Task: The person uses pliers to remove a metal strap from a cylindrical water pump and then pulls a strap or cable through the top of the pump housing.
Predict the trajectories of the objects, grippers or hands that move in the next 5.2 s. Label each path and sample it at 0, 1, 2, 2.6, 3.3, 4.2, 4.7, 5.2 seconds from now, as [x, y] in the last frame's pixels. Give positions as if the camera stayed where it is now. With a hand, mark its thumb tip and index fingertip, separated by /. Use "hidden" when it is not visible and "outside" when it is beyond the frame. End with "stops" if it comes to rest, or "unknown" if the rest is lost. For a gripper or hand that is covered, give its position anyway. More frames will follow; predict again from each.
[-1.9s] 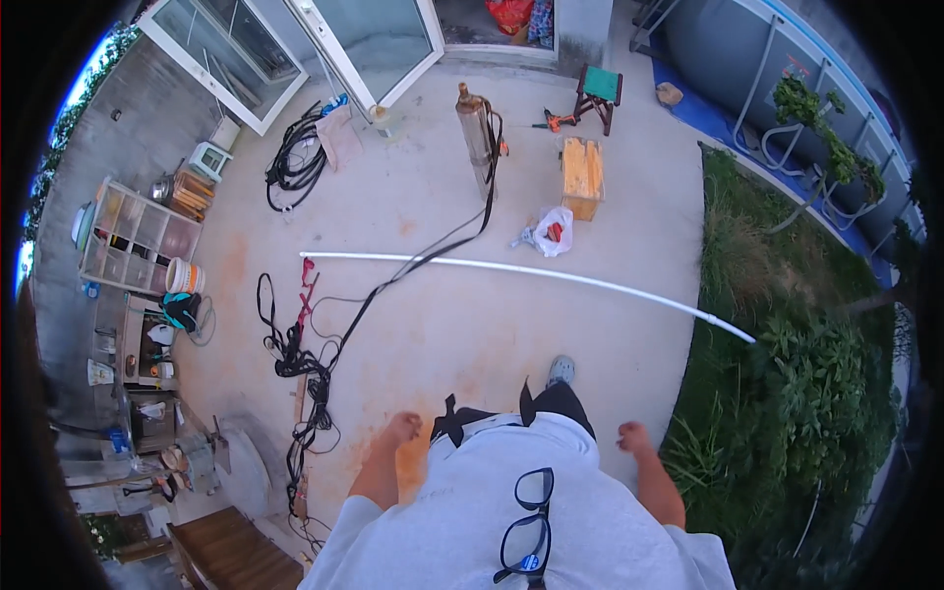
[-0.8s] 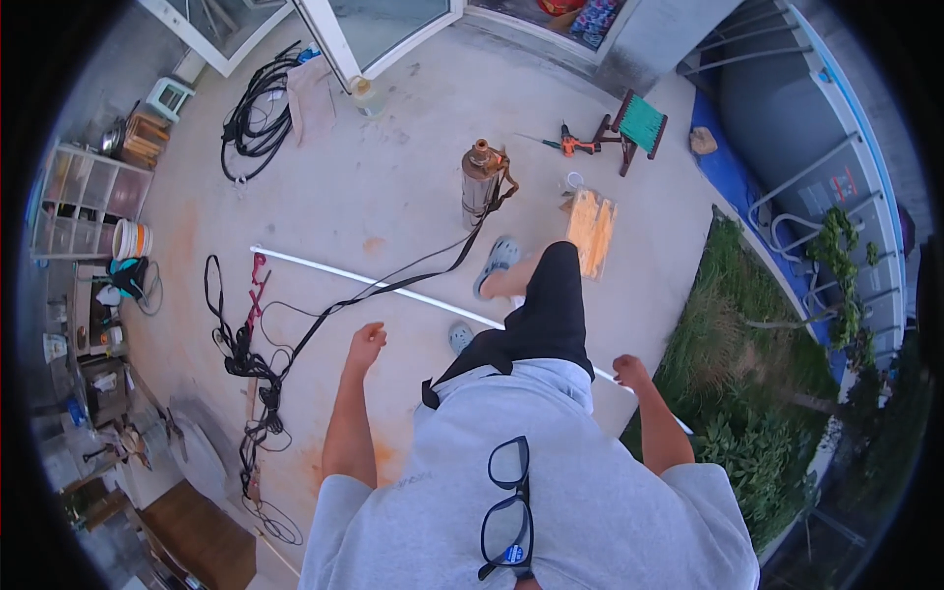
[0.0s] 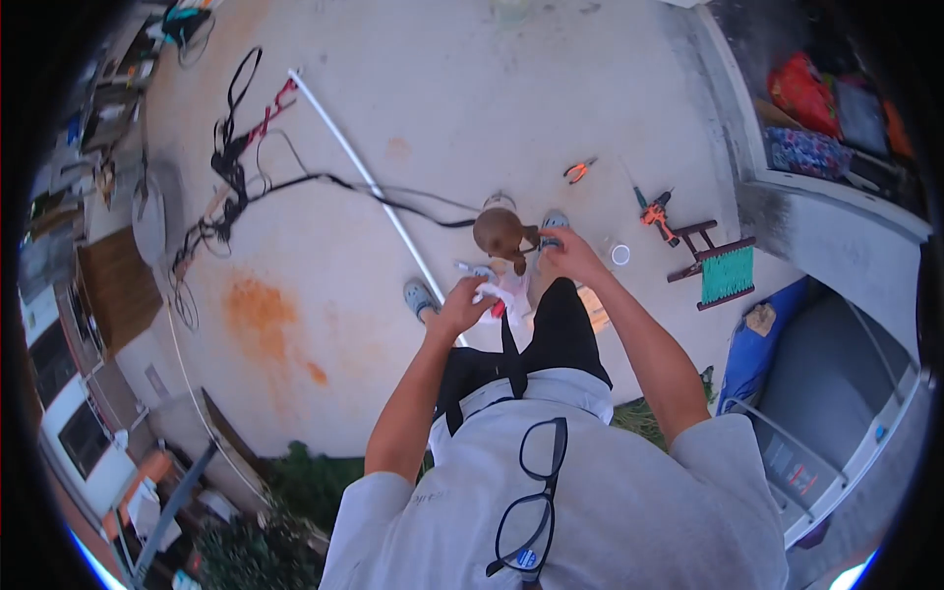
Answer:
rusty cylindrical steel water pump: [499, 226] [499, 226] [499, 226] [499, 226] [511, 219] [511, 229] [519, 218] [501, 203]
long black strap with rust-stained end: [460, 224] [511, 225] [500, 215] [542, 257] [534, 247] [465, 221] [592, 228] [569, 179]
left hand: [484, 301]/[477, 282] [502, 308]/[482, 305] [517, 268]/[514, 262] [499, 237]/[494, 236] [493, 241]/[491, 239] [488, 248]/[486, 245] [463, 223]/[456, 213] [512, 252]/[473, 227]
right hand: [546, 248]/[540, 233] [575, 216]/[572, 206] [534, 253]/[543, 244] [529, 249]/[529, 240] [517, 253]/[520, 248] [533, 247]/[530, 239] [537, 209]/[520, 192] [516, 206]/[468, 181]

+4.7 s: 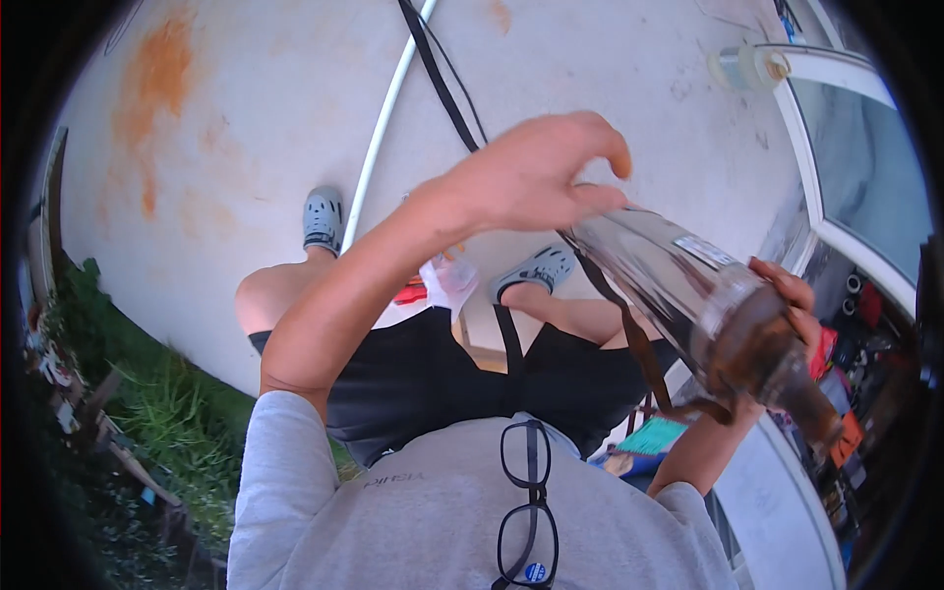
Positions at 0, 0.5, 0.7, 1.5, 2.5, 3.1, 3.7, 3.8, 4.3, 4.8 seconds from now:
rusty cylindrical steel water pump: [690, 295] [726, 303] [716, 297] [685, 280] [692, 281] [685, 291] [641, 270] [646, 266] [655, 278] [661, 293]
orange-handled needle-nose pliers: [629, 237] [629, 237] [629, 237] [629, 237] [597, 220] [697, 224] [800, 257] [803, 251] [814, 206] [840, 216]
long black strap with rust-stained end: [627, 324] [667, 391] [666, 375] [629, 371] [660, 350] [639, 366] [535, 323] [540, 310] [492, 316] [561, 325]
left hand: [625, 204]/[623, 172] [709, 382]/[744, 289] [727, 357]/[752, 257] [750, 410]/[761, 145] [710, 370]/[709, 168] [744, 330]/[750, 162] [692, 267]/[653, 165] [681, 268]/[654, 199] [633, 228]/[647, 198] [650, 307]/[654, 271]
right hand: [782, 357]/[789, 309] [813, 352]/[786, 206] [792, 281]/[773, 228] [754, 345]/[774, 286] [589, 208]/[598, 227] [697, 219]/[690, 219] [785, 265]/[783, 244] [786, 256]/[785, 230] [805, 216]/[820, 169] [866, 241]/[868, 187]

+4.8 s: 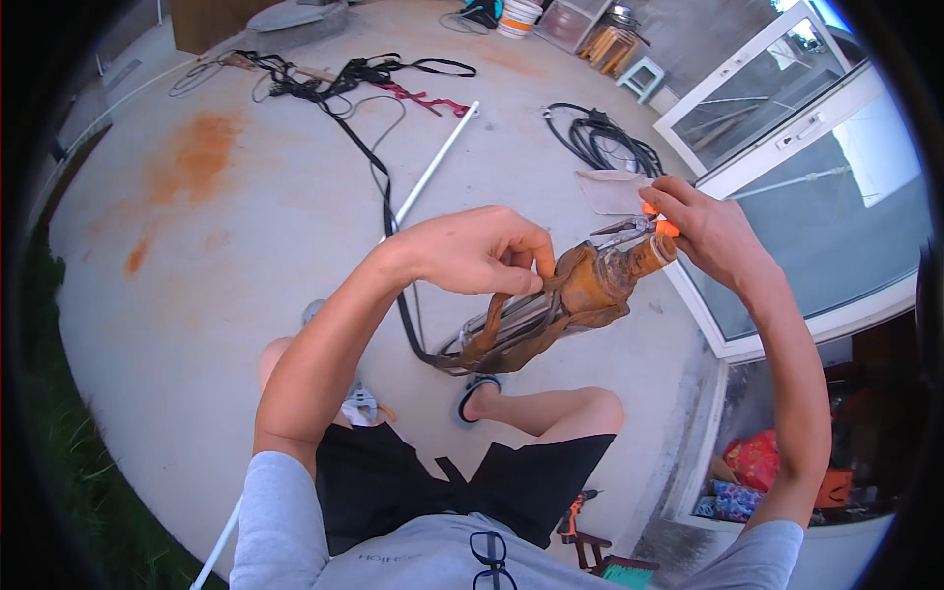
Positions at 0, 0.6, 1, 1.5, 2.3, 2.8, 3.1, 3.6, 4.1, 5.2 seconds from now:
orange-handled needle-nose pliers: [646, 224] [655, 226] [658, 228] [664, 248] [639, 218] [634, 212] [630, 202] [655, 216] [665, 231] [642, 263]
long black strap with rust-stained end: [487, 332] [506, 330] [523, 338] [523, 328] [518, 331] [511, 331] [511, 331] [532, 337] [545, 325] [526, 328]
left hand: [538, 290]/[538, 283] [598, 244]/[595, 240] [602, 220]/[591, 223] [594, 212]/[587, 219] [584, 229]/[584, 237] [582, 231]/[581, 238] [589, 229]/[584, 235] [603, 230]/[592, 240] [595, 222]/[590, 235] [592, 214]/[586, 227]
right hand: [674, 229]/[650, 195] [677, 211]/[670, 202] [694, 233]/[684, 221] [681, 253]/[679, 244] [658, 218]/[651, 207] [663, 200]/[649, 181] [644, 174]/[634, 163] [677, 228]/[671, 211] [676, 248]/[674, 238] [647, 269]/[651, 259]

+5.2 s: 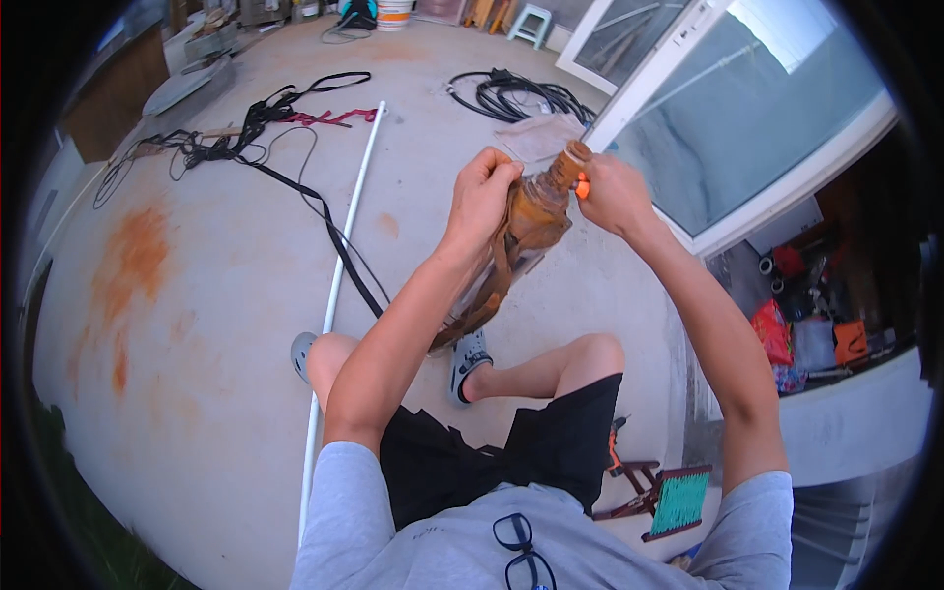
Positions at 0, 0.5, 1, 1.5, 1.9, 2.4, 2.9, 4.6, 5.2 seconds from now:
rusty cylindrical steel water pump: [509, 251] [498, 260] [497, 252] [528, 252] [542, 251] [544, 250] [539, 238] [545, 241] [546, 217]
orange-handled needle-nose pliers: [581, 187] [586, 180] [573, 179] [561, 178] [566, 182] [564, 187] [556, 215] [541, 219] [536, 224]
long black strap with rust-stained end: [494, 280] [481, 295] [441, 279] [436, 225] [500, 309] [476, 281] [518, 273] [538, 300] [537, 275]
left hand: [517, 157]/[516, 171] [516, 204]/[485, 211] [496, 189]/[492, 200] [575, 204]/[531, 151] [583, 137]/[554, 142] [577, 131]/[547, 145] [558, 146]/[526, 146] [546, 183]/[534, 179] [537, 136]/[513, 123]
right hand: [588, 191]/[588, 181] [586, 174]/[583, 162] [580, 186]/[574, 174] [580, 187]/[576, 182] [592, 206]/[583, 198] [572, 221]/[572, 212] [553, 242]/[553, 243] [546, 246]/[549, 241] [536, 241]/[534, 246]

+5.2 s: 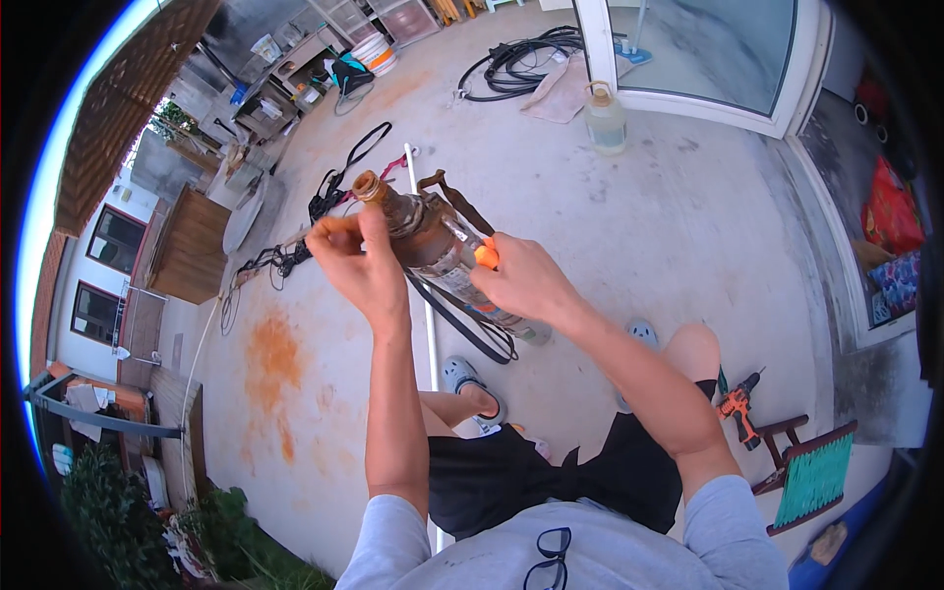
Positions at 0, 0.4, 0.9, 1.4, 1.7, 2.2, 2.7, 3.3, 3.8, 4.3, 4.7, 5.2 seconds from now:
rusty cylindrical steel water pump: [450, 258] [447, 257] [446, 241] [446, 240] [441, 263] [449, 270] [450, 273] [449, 272] [449, 269] [464, 276] [470, 280] [476, 273]
orange-handled needle-nose pliers: [479, 249] [480, 252] [478, 233] [483, 213] [504, 223] [555, 235] [541, 249] [538, 255] [549, 250] [535, 243] [527, 252] [516, 255]
long black strap with rust-stained end: [465, 322] [468, 317] [444, 189] [454, 192] [432, 312] [436, 342] [437, 333] [427, 332] [381, 356] [400, 344] [466, 370] [478, 355]
left hand: [376, 204]/[360, 204] [388, 179]/[402, 193] [375, 201]/[389, 202] [400, 198]/[400, 192] [407, 186]/[413, 175] [431, 171]/[435, 168] [427, 245]/[401, 211] [430, 239]/[419, 214] [473, 249]/[442, 227] [457, 241]/[438, 232] [455, 236]/[437, 228] [448, 235]/[434, 230]
right hand: [480, 270]/[496, 268] [480, 264]/[493, 249] [476, 242]/[484, 217] [494, 206]/[491, 188] [515, 231]/[515, 210] [562, 265]/[581, 251] [550, 287]/[552, 276] [526, 279]/[545, 285] [531, 264]/[555, 281] [523, 263]/[557, 278] [517, 273]/[545, 283] [525, 294]/[516, 286]

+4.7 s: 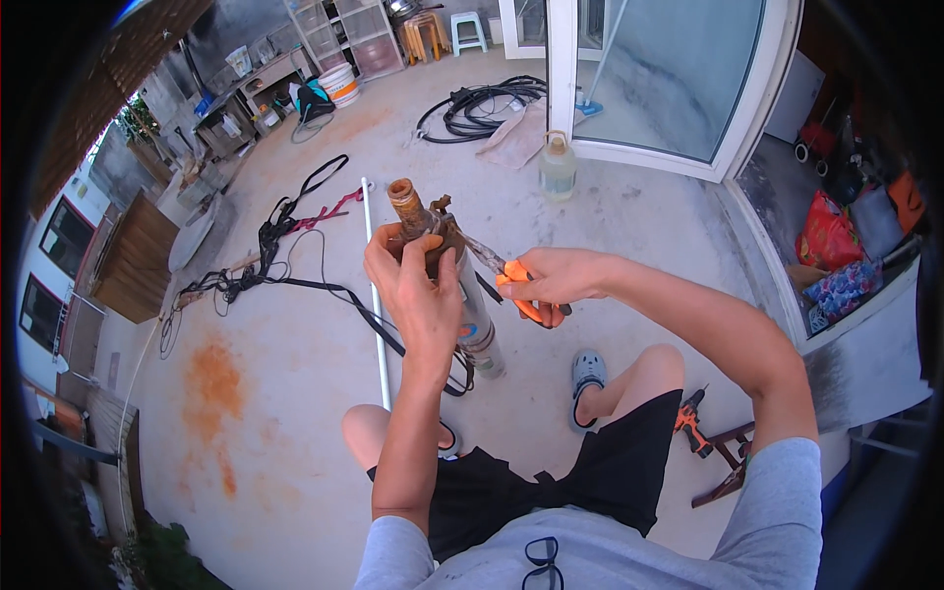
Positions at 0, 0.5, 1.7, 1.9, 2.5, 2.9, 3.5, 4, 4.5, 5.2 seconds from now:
rusty cylindrical steel water pump: [463, 295] [469, 289] [440, 288] [447, 290] [465, 259] [467, 247] [464, 265] [455, 290] [449, 294] [452, 300]
orange-handled needle-nose pliers: [510, 274] [501, 276] [498, 261] [491, 269] [465, 254] [450, 253] [470, 246] [505, 243] [511, 225] [499, 244]
long black strap with rust-stained end: [457, 381] [470, 365] [421, 358] [435, 348] [445, 226] [426, 227] [445, 224] [449, 347] [430, 343] [438, 346]
left hand: [450, 255]/[437, 245] [445, 253]/[434, 247] [434, 200]/[404, 190] [439, 206]/[435, 212] [430, 216]/[420, 228] [424, 228]/[410, 238] [433, 217]/[426, 227] [438, 214]/[436, 219] [446, 219]/[443, 227] [442, 240]/[435, 247]
right hand: [502, 292]/[524, 303] [510, 311]/[498, 305] [505, 296]/[511, 293] [494, 291]/[498, 283] [471, 254]/[474, 240] [452, 246]/[455, 231] [478, 244]/[470, 233] [539, 257]/[523, 260] [550, 234]/[539, 234] [517, 249]/[519, 242]

